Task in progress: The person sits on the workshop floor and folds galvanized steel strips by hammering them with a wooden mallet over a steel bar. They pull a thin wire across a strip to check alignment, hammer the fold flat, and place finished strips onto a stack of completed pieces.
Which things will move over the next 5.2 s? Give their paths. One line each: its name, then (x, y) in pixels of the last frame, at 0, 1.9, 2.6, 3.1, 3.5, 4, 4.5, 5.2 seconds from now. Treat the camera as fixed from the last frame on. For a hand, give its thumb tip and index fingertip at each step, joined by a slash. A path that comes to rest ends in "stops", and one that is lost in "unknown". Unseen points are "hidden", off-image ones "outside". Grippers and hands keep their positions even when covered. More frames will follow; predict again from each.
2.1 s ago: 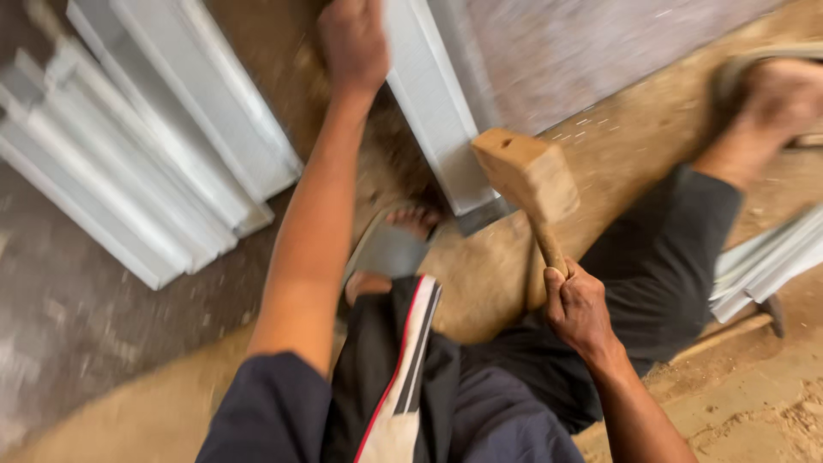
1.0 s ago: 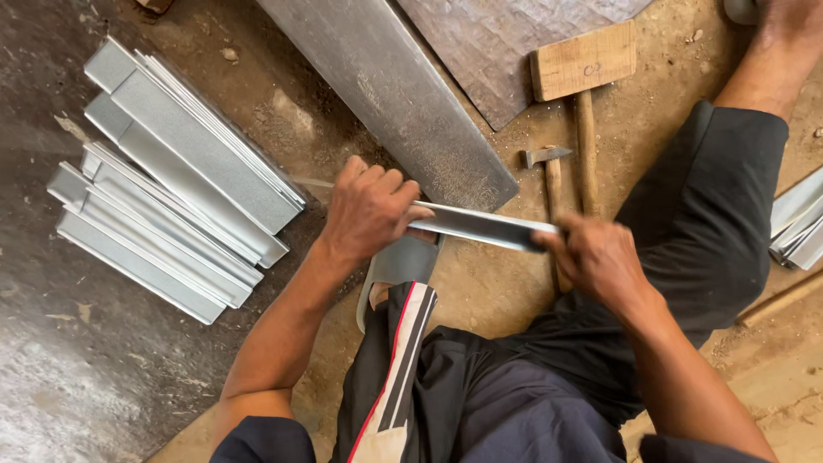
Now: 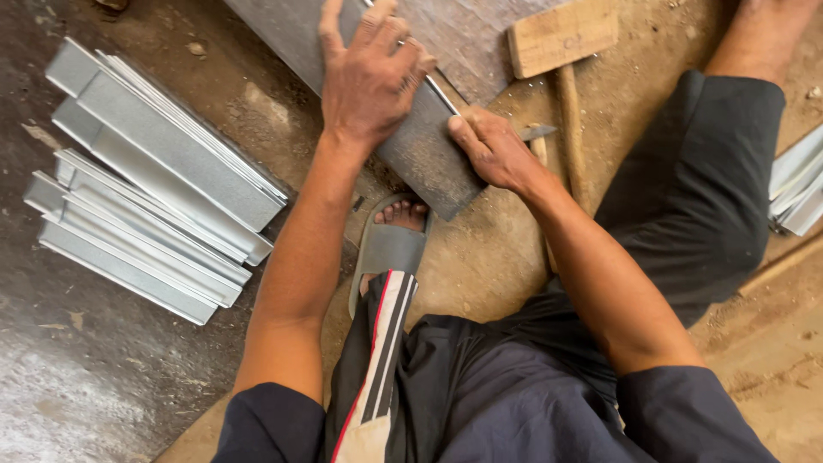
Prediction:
wooden mallet: (563, 51) (524, 178) (492, 115) (492, 109) (528, 61) (502, 29) (577, 47) (564, 49)
galvanized steel strip: (427, 80) (424, 85) (429, 77) (422, 68) (415, 61) (408, 44) (427, 55) (430, 57)
thin metal wire: hidden hidden (509, 182) (508, 182) (507, 182) (515, 167) (522, 152) (439, 62)
left hand: (428, 60)/(413, 57) (410, 47)/(396, 53) (413, 46)/(406, 41) unknown
right hand: (455, 123)/(459, 130) (562, 257)/(561, 269) (536, 216)/(547, 238) (536, 208)/(547, 229) (524, 174)/(526, 197) (542, 159)/(546, 193) (549, 149)/(574, 120) (488, 113)/(497, 123)

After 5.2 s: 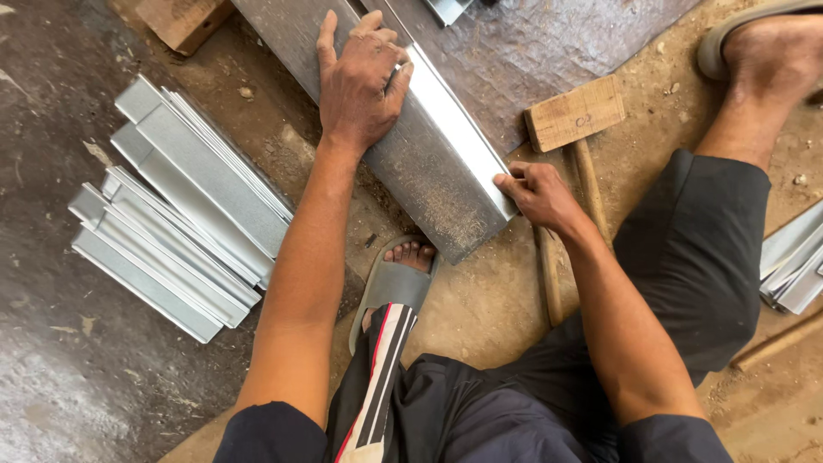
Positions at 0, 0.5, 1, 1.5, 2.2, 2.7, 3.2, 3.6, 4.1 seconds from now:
wooden mallet: (577, 129) (577, 129) (577, 129) (577, 129) (517, 45) (457, 65) (518, 62) (465, 48) (446, 71)
galvanized steel strip: (455, 123) (457, 137) (449, 132) (463, 151) (459, 143) (446, 127) stops
thin metal wire: (464, 129) (406, 60) (395, 54) (423, 93) (421, 88) (387, 44) (412, 75) (405, 65) (382, 38)
left hand: (406, 67)/(405, 64) (491, 192)/(488, 164) (491, 178)/(474, 158) (491, 175)/(470, 152) (490, 171)/(468, 146) (493, 173)/(468, 146) (496, 172)/(471, 145) (495, 171)/(471, 146) (495, 173)/(474, 151)
right hand: (504, 174)/(511, 184) (502, 214)/(497, 206) (494, 207)/(491, 199) (588, 192)/(609, 186) (540, 180)/(532, 216) (514, 177)/(521, 210) (511, 188)/(513, 209) (506, 184)/(519, 212) (502, 183)/(524, 207)

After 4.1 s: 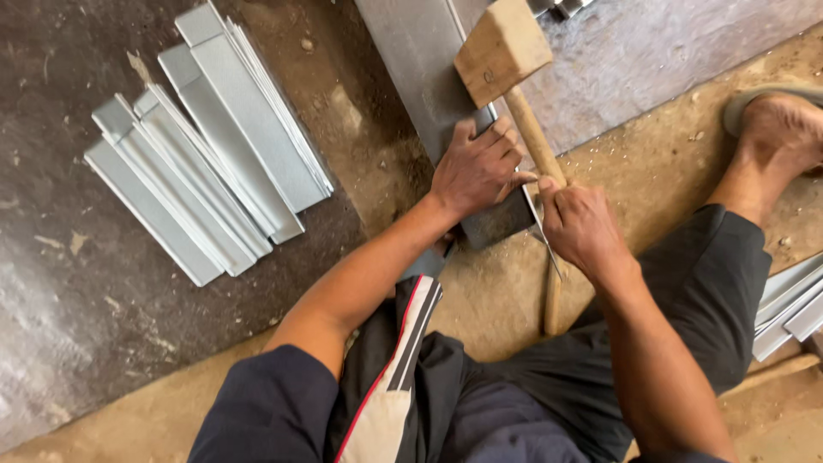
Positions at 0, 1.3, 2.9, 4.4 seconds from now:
wooden mallet: (507, 75) (556, 115) (563, 219) (513, 59)
galvanized steel strip: (499, 129) (497, 133) hidden (463, 135)
left hand: (532, 180)/(516, 155) (526, 208)/(529, 200) unknown
right hand: (539, 189)/(552, 216) (570, 224)/(579, 250) (578, 300)/(582, 320) (527, 182)/(534, 220)

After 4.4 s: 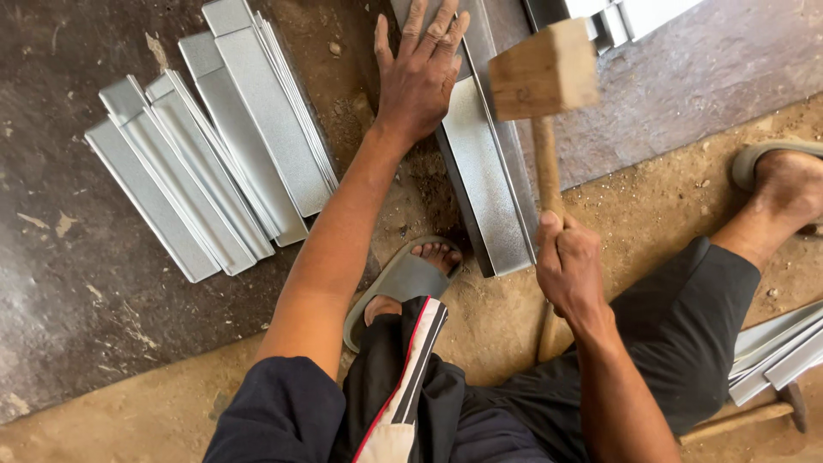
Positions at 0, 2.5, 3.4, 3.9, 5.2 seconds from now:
wooden mallet: (543, 98) (542, 234) (630, 199) stops
galvanized steel strip: (482, 161) hidden (454, 215) (530, 343) hidden
thin metal wire: hidden hidden (385, 86) (424, 222) (421, 185)
right hand: (544, 216)/(544, 253) (569, 314)/(563, 333) (512, 312)/(529, 282) (626, 422)/(646, 412) (535, 334)/(536, 352)

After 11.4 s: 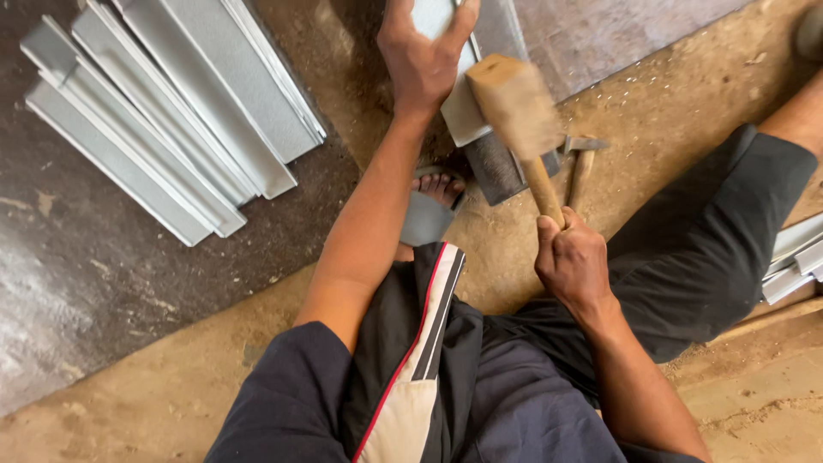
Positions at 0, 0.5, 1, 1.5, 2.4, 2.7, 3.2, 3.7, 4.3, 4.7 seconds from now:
wooden mallet: (521, 129) (551, 108) (529, 53) outside outside outside (529, 78) (535, 121) (572, 48) outside
thin metal wire: hidden outside (444, 0) (449, 2) (457, 13) (467, 38) (466, 26) (465, 27) (474, 31) (470, 20)
galvanized steel strip: (453, 64) (433, 43) (442, 58) (443, 58) (450, 61) (449, 59) (453, 67) (452, 68) (458, 54) (458, 51)
left hand: (467, 2)/outside outside outside outside outside outside outside outside outside outside
right hand: (545, 224)/(546, 238) (559, 222)/(560, 244) (541, 188)/(536, 197) (532, 130)/(534, 167) (519, 74)/(524, 130) (524, 112)/(533, 160) (551, 195)/(550, 219) (552, 224)/(552, 241) (552, 186)/(542, 221) (529, 129)/(535, 175)

